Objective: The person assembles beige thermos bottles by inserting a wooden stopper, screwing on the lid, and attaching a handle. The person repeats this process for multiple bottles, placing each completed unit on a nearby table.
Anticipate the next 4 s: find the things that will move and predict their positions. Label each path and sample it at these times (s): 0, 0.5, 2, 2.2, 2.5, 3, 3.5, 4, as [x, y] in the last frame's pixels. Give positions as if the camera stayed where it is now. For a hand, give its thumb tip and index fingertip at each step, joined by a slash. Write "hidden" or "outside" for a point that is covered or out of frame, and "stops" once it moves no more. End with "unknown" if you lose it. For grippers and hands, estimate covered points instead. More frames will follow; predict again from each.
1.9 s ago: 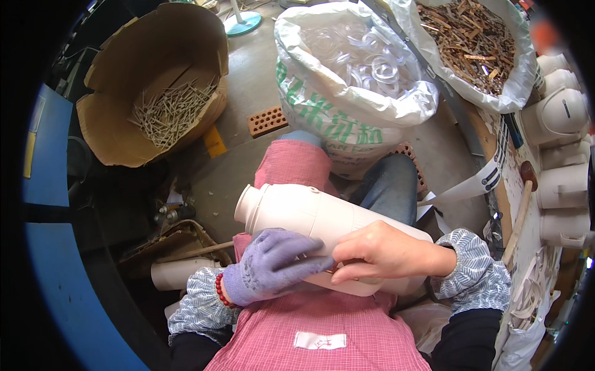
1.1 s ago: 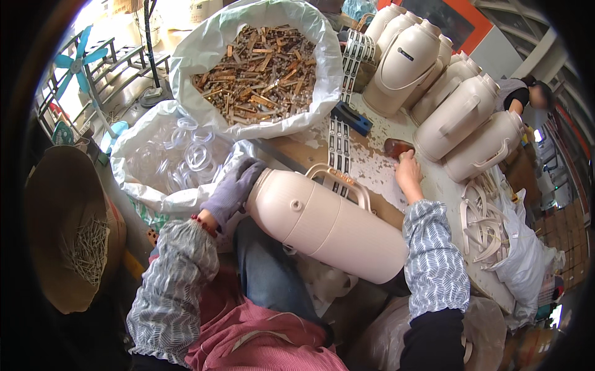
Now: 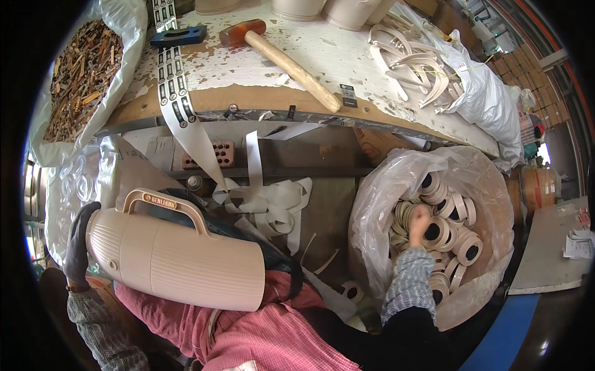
beige ribbed thermos body: [177, 258] [163, 261] [128, 304] [121, 317] [114, 332] [109, 310] [130, 310] [132, 330]
round beige screw cap: hidden hidden [97, 268] [153, 223] hidden hidden hidden hidden
curved beige carrying handle: hidden hidden hidden hidden hidden [383, 58] outside [62, 211]
copper-coloured nameplate: [159, 200] [114, 210] [101, 305] hidden hidden hidden hidden hidden
left hand: [88, 235]/[81, 212] [81, 287]/[81, 274] [136, 340]/[136, 331] outside [109, 351]/[86, 335] [119, 346]/[94, 341] [169, 340]/[157, 350] outside
right hand: [417, 205]/[418, 205] [390, 229]/[396, 227] [124, 289]/[101, 272] [136, 223]/[143, 233] [156, 237]/[164, 238] [390, 83]/[396, 75] [269, 64]/[227, 71] [118, 245]/[115, 250]

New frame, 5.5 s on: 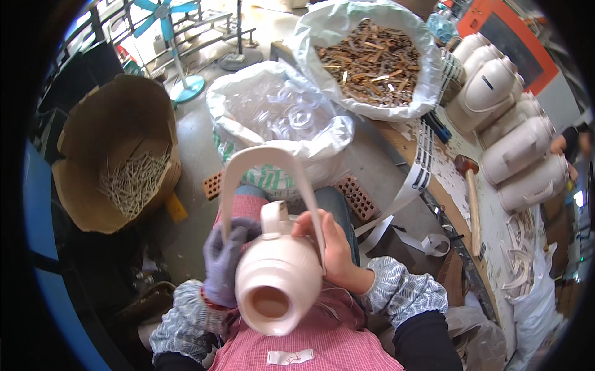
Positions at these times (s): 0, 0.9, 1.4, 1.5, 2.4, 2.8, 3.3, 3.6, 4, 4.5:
beige ribbed thermos body: [279, 276] [521, 186] [505, 161] [496, 137] [498, 134] [496, 124] stops
beige ribbed thermos body: hidden hidden hidden hidden hidden hidden [175, 337] [176, 344] [186, 346] [137, 273]
round beige screw cap: hidden [479, 184] [462, 184] [456, 165] [459, 159] hidden hidden hidden hidden hidden
curved beige carrying handle: [263, 155] [524, 155] [510, 126] [493, 110] [492, 105] hidden hidden hidden hidden hidden
copper-coloured nameplate: hidden hidden [530, 186] [514, 166] [514, 161] hidden hidden hidden hidden hidden
left hand: [234, 233]/[244, 227] [258, 224]/[260, 172] [275, 227]/[281, 188] [283, 225]/[292, 191] [287, 226]/[300, 207] [169, 289]/[165, 282] [173, 329]/[167, 326] [199, 337]/[194, 337] [162, 355]/[155, 363] [186, 297]/[182, 295]
right hand: [325, 214]/[295, 214] [540, 204]/[534, 208] [522, 176]/[524, 181] [509, 157]/[511, 159] [463, 160]/[470, 145] [421, 170]/[422, 162] [440, 164]/[441, 156] [445, 160]/[446, 155] [441, 163]/[444, 159] [356, 150]/[362, 116]

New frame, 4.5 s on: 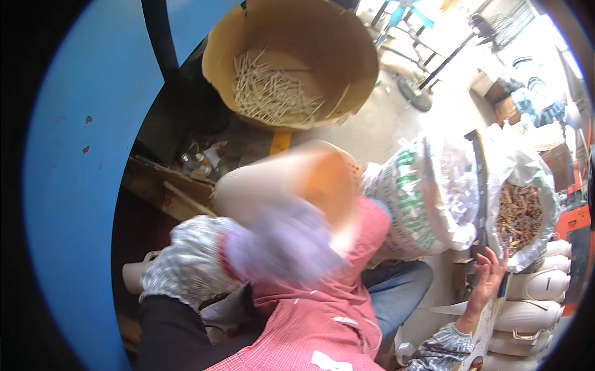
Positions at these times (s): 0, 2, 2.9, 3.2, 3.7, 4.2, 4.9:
beige ribbed thermos body: [284, 190] [409, 240] [431, 202] [410, 175] [496, 216] [483, 258] [460, 270]
clear plastic ring: hidden hidden hidden [462, 199] [482, 234] [503, 281] hidden
left hand: [318, 258]/[322, 255] [438, 203]/[441, 176] [429, 180]/[403, 159] [398, 99]/[385, 88] [467, 237]/[501, 232] [477, 295]/[520, 270] [474, 289]/[498, 279]
right hand: [487, 266]/[500, 249] [419, 232]/[424, 236] [464, 197]/[462, 194] [460, 197]/[462, 195] [489, 236]/[483, 236] [493, 289]/[499, 285] [472, 289]/[472, 286]

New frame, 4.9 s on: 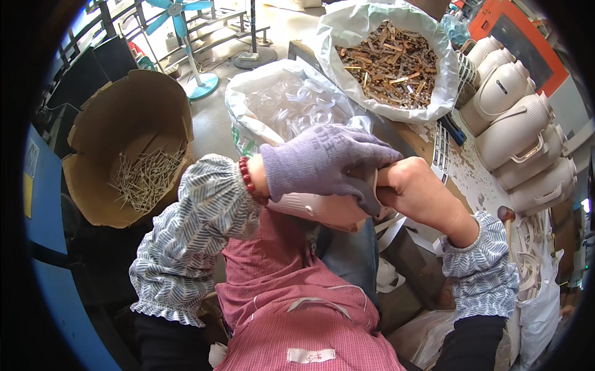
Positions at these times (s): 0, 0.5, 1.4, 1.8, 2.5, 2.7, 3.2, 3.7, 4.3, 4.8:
beige ribbed thermos body: [316, 202] [318, 187] [313, 264] [322, 271] [319, 279] [322, 276] [316, 250] [298, 265] [286, 264] [354, 252]
copper-coloured nameplate: hidden hidden hidden hidden hidden hidden [399, 82] [367, 152] [288, 294] [389, 224]
left hand: [364, 201]/[391, 160] [355, 167]/[365, 141] [286, 234]/[292, 216] [303, 237]/[307, 225] [304, 234]/[301, 235] [307, 232]/[300, 236] [283, 243]/[291, 224] [292, 264]/[298, 246] [281, 312]/[275, 286] [295, 256]/[301, 214]
right hand: [373, 196]/[371, 193] [420, 177]/[420, 160] [379, 82]/[378, 80] [355, 147]/[356, 140] [317, 237]/[318, 228] [357, 149]/[360, 146] [388, 88]/[392, 77] [306, 248]/[299, 239] [300, 298]/[295, 292] [374, 261]/[372, 236]

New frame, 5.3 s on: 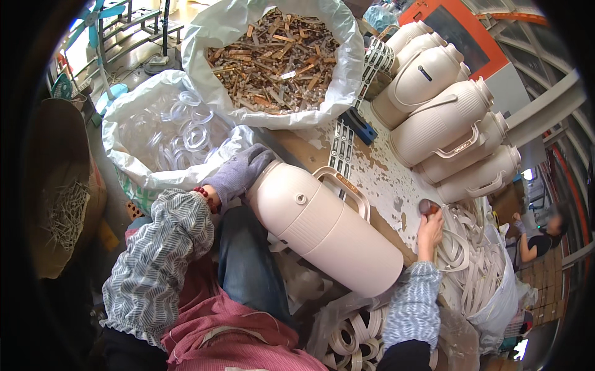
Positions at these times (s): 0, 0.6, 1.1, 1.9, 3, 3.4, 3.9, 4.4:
beige ribbed thermos body: [325, 228] [326, 228] [203, 279] [165, 263] [134, 233] [158, 255] [205, 299] [184, 311]
wooden-handled mallet: [430, 223] [377, 190] [423, 205] stops
round beige screw cap: hidden hidden [379, 315] [224, 233] hidden hidden hidden hidden
curved beige carrying handle: hidden hidden hidden hidden hidden hidden [446, 232] [467, 207]
copper-coloured nameplate: [348, 184] [270, 208] [213, 226] [113, 224] [202, 222] [217, 231] [237, 243] hidden
left hand: [269, 156]/[271, 154] [260, 158]/[267, 147] [134, 186]/[146, 187] [99, 277]/[113, 275] [118, 202]/[118, 186] [115, 240]/[128, 191] [162, 310]/[152, 318] [190, 330]/[178, 337]
right hand: [423, 214]/[438, 208] [365, 194]/[374, 185] [375, 320]/[387, 316] [226, 275]/[228, 239] unknown

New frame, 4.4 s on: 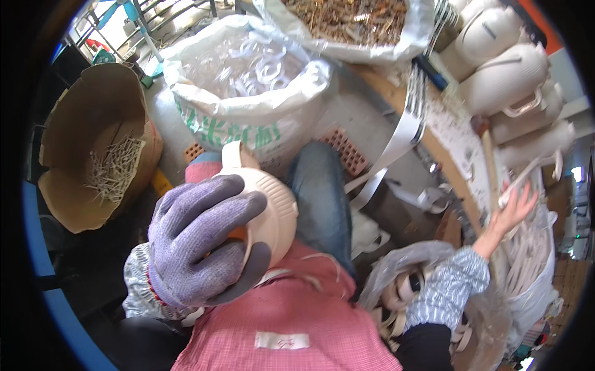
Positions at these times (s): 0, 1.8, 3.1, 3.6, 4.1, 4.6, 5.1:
beige ribbed thermos body: [256, 218] [91, 262] [507, 73] hidden hidden hidden hidden
beige ribbed thermos body: hidden hidden hidden [175, 302] [181, 309] [174, 311] [144, 271]
curved beige carrying handle: [530, 172] [232, 121] [497, 49] hidden hidden hidden hidden
left hand: [257, 244]/[242, 250] [231, 211]/[233, 202] [251, 194]/[253, 149] [152, 283]/[149, 279] [218, 308]/[199, 293] [174, 304]/[174, 298] [98, 270]/[101, 250]
right hand: [511, 190]/[530, 191] [299, 198]/[282, 182] [512, 80]/[527, 88] [443, 129]/[444, 123] [458, 130]/[461, 125] outside/[122, 352] unknown

